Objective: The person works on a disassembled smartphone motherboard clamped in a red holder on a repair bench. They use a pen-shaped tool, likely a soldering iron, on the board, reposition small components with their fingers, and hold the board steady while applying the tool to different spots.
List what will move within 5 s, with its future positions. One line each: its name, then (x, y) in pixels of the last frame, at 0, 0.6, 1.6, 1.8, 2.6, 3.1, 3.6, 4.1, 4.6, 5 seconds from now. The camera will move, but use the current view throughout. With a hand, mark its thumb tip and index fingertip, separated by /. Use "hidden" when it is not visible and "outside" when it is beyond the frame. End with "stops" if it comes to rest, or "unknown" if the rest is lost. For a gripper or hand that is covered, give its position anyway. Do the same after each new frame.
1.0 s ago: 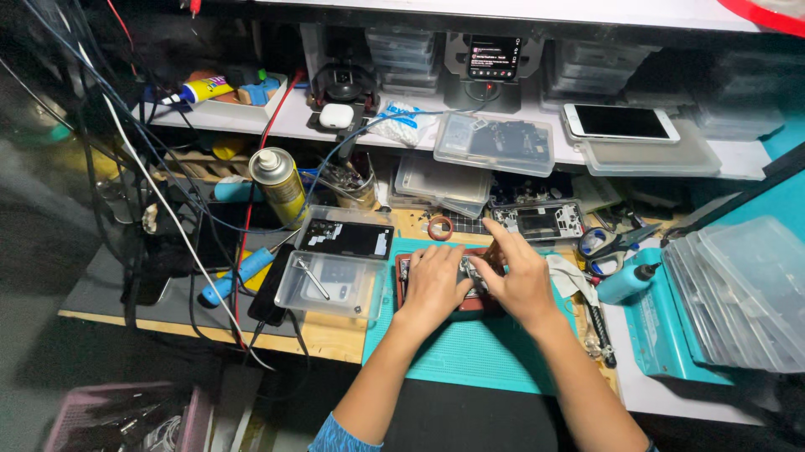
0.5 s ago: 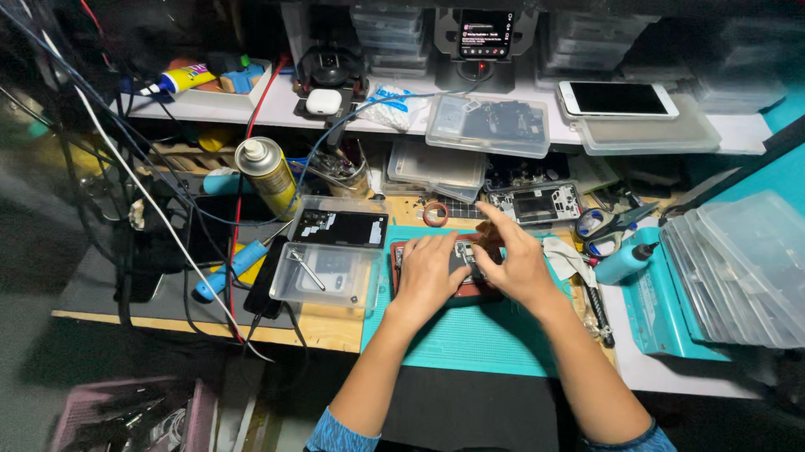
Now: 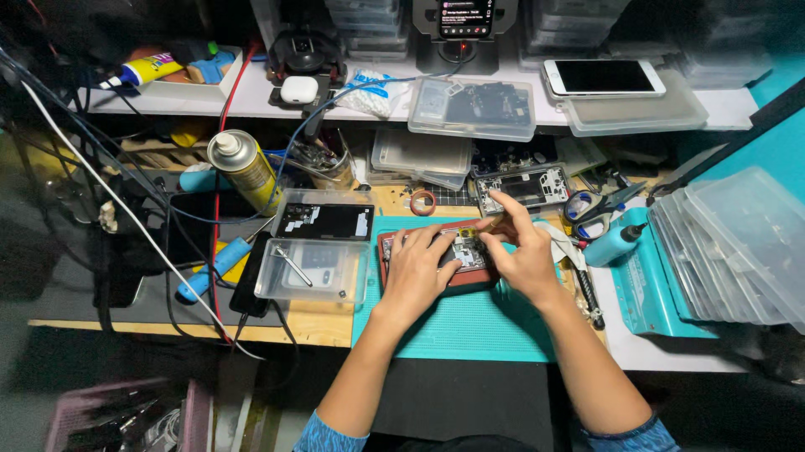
pen-shaped bronze precision screwdriver: (492, 227) (489, 232) (490, 234) (485, 234) (486, 229) (484, 233) (485, 235) (406, 229) (359, 236) (412, 215)
left hand: (467, 258)/(460, 226) (476, 265)/(473, 244) (479, 267)/(473, 249) (481, 266)/(473, 251) (484, 264)/(475, 247) (485, 266)/(476, 248) (486, 264)/(476, 246) (317, 244)/(309, 230) (292, 256)/(284, 238) (368, 251)/(358, 231)
right hand: (482, 233)/(492, 189) (482, 242)/(485, 200) (472, 236)/(475, 203) (473, 239)/(475, 205) (476, 236)/(476, 196) (479, 239)/(474, 203) (481, 241)/(475, 199) (390, 243)/(390, 232) (353, 248)/(353, 236) (406, 225)/(405, 215)

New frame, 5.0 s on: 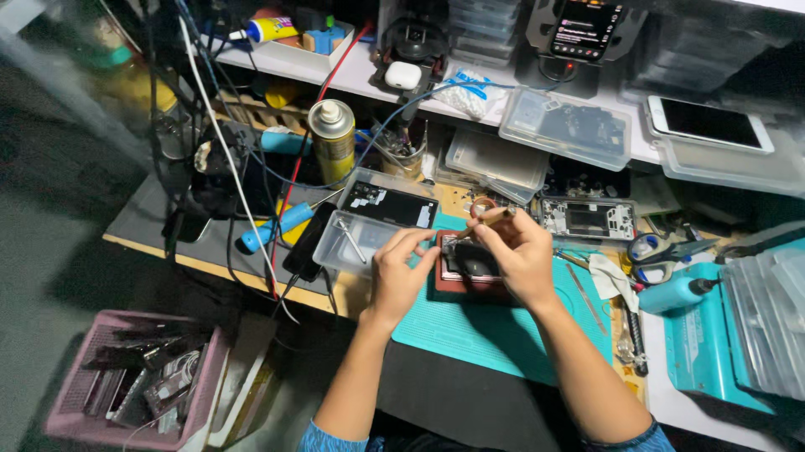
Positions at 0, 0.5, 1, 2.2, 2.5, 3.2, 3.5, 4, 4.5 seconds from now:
pen-shaped bronze precision screwdriver: (488, 220) (591, 238) (596, 243) (591, 247) (588, 248) (583, 251) (580, 248) (555, 247) (544, 249)
left hand: (441, 244)/(436, 223) (543, 260)/(540, 231) (545, 258)/(533, 249) (544, 258)/(541, 253) (542, 260)/(537, 254) (539, 260)/(535, 255) (525, 261)/(517, 258) (526, 292)/(519, 281) (525, 289)/(523, 277)
right hand: (481, 227)/(481, 218) (582, 243)/(584, 234) (586, 247)/(589, 239) (585, 248)/(585, 241) (584, 250)/(587, 241) (566, 258)/(568, 250) (565, 255)/(573, 240) (545, 253)/(556, 219) (537, 254)/(544, 222)

